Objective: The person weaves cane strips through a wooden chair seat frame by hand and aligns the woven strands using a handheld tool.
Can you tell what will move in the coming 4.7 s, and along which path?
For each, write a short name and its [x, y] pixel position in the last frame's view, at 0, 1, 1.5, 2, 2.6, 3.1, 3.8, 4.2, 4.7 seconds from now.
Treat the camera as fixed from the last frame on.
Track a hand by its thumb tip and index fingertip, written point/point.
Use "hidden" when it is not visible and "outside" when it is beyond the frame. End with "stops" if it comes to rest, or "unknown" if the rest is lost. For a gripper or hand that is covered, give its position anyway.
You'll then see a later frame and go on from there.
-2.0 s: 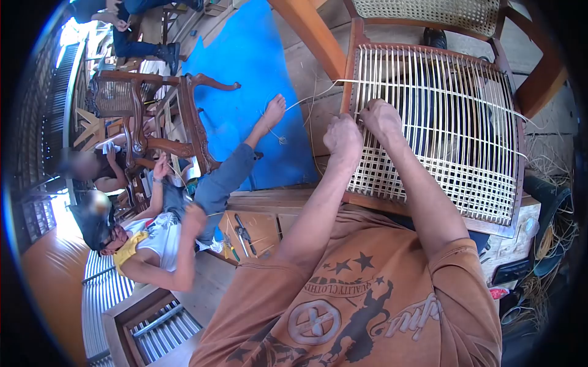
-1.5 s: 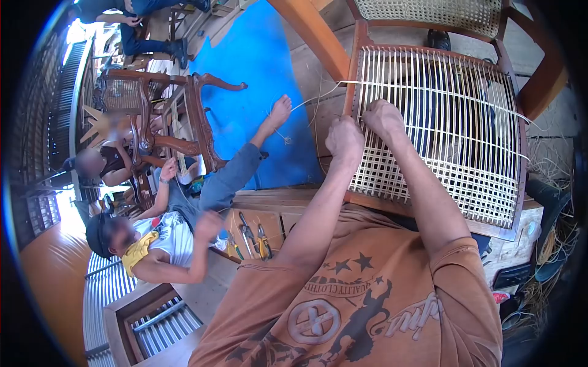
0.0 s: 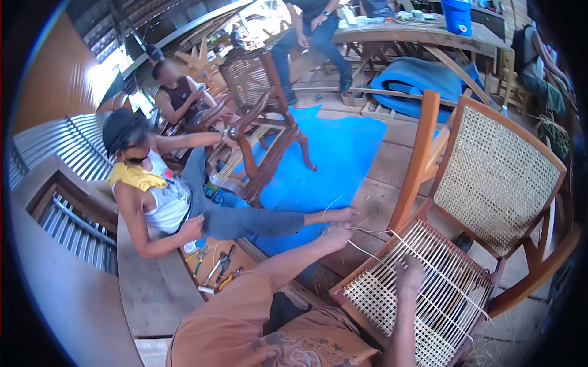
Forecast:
pale cane strip: [412, 288] [412, 286] [417, 289] [415, 297] stops
left hand: [345, 238]/[346, 237] [354, 253]/[355, 251] [355, 248]/[356, 246] [365, 258]/[364, 256] [370, 252]/[371, 251] [368, 256]/[369, 254] [367, 256]/[369, 251] [368, 260]/[371, 256] [367, 264]/[371, 260]
right hand: [398, 265]/[405, 259] [475, 344]/[474, 342] [471, 347]/[473, 339] [474, 349]/[472, 348] [471, 348]/[476, 348] [462, 353]/[468, 348] [463, 351]/[466, 348] [472, 345]/[476, 342] [464, 349]/[465, 346]

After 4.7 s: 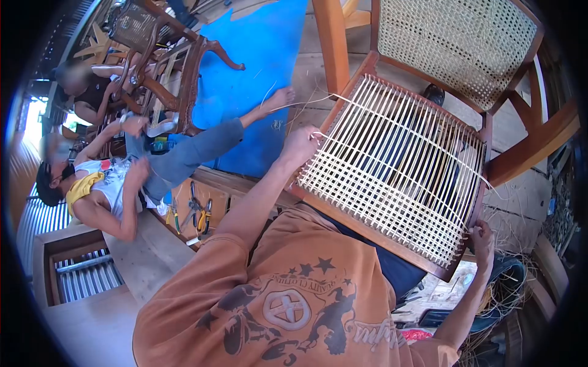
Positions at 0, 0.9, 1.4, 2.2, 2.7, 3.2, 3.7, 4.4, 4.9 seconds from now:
pale cane strip: [395, 171] [397, 174] [393, 175] [405, 179] [404, 179] [404, 179] [392, 175] [394, 181] [396, 182]
left hand: [316, 141]/[320, 135] [319, 138]/[321, 138] [320, 143]/[322, 143] [329, 148]/[342, 147] [329, 148]/[340, 148] [325, 153]/[336, 153] [324, 140]/[327, 140] [324, 145]/[322, 147] [323, 145]/[319, 147]
right hand: [473, 229]/[473, 224] [473, 227]/[472, 222] [474, 232]/[472, 216] [362, 163]/[359, 151] [362, 167]/[356, 156] [355, 176]/[348, 160] [338, 152]/[335, 149] [479, 218]/[483, 213] [473, 229]/[470, 227]

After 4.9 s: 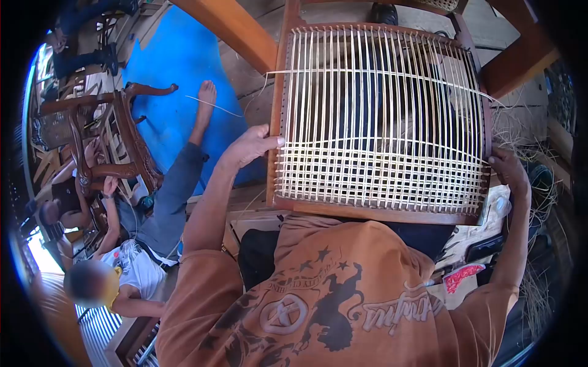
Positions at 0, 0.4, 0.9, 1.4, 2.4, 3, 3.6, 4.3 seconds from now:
pale cane strip: [386, 139] [385, 138] [383, 145] [417, 150] [367, 145] [366, 149] [366, 147] [378, 146]
black-handled knife tool: hidden hidden hidden hidden [373, 120] [365, 119] [349, 147] [320, 164]
left hand: [284, 140]/[282, 140] [350, 147]/[360, 136] [350, 151]/[361, 140] [366, 188]/[361, 156] [283, 137]/[278, 122] [288, 146]/[265, 123] [290, 142]/[265, 124] [307, 131]/[280, 91]
right hand: [491, 161]/[487, 156] [417, 148]/[405, 135] [409, 162]/[397, 149] [501, 229]/[500, 227] [381, 140]/[375, 125] [372, 111]/[365, 115] [357, 141]/[355, 137] [324, 168]/[325, 162]

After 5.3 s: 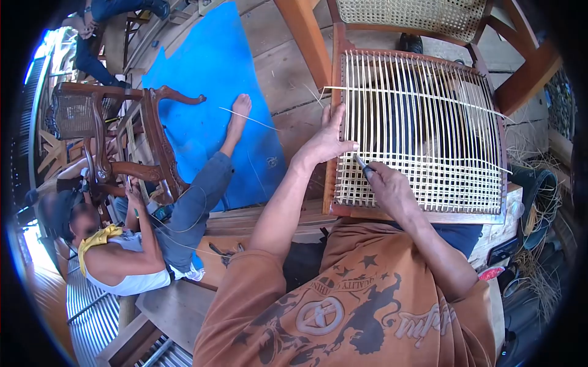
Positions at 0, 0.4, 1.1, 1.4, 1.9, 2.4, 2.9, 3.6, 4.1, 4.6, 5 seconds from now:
black-handled knife tool: [367, 170] [363, 171] [365, 177] [370, 178] [436, 134] [444, 142] [485, 130] [509, 154] stops
left hand: [355, 149]/[340, 105] [350, 150]/[341, 108] [353, 149]/[342, 105] [353, 148]/[344, 106] [389, 157]/[395, 152] [391, 167]/[396, 156] [434, 173]/[434, 156] [474, 181]/[468, 159] [490, 183]/[485, 162] [497, 181]/[495, 166] [502, 203]/[498, 175]
right hand: [370, 174]/[369, 171] [369, 173]/[368, 169] [369, 181]/[370, 176] [374, 182]/[372, 175] [442, 134]/[435, 134] [451, 138]/[443, 139] [491, 145]/[487, 135] [508, 169]/[507, 161] [506, 171]/[505, 160] [509, 171]/[505, 160] [513, 163]/[511, 153]

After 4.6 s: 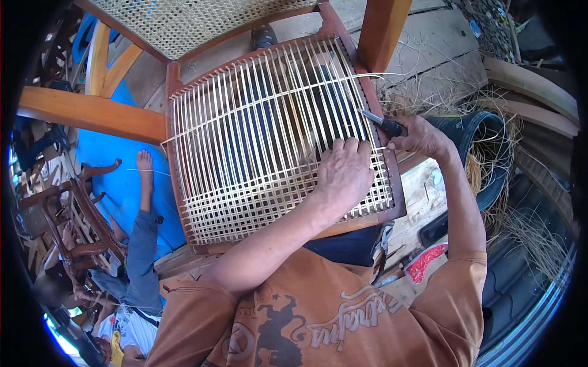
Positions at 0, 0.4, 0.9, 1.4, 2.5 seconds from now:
black-handled knife tool: [386, 125] [390, 120] [292, 111] [299, 145] [356, 141]
left hand: [369, 171]/[362, 151] [380, 200]/[365, 165] [367, 218]/[376, 195] [367, 218]/[375, 194] [366, 226]/[375, 193]
right hand: [393, 148]/[386, 134] [397, 136]/[394, 121] [298, 117]/[309, 117] [321, 142]/[311, 144] [366, 136]/[378, 142]

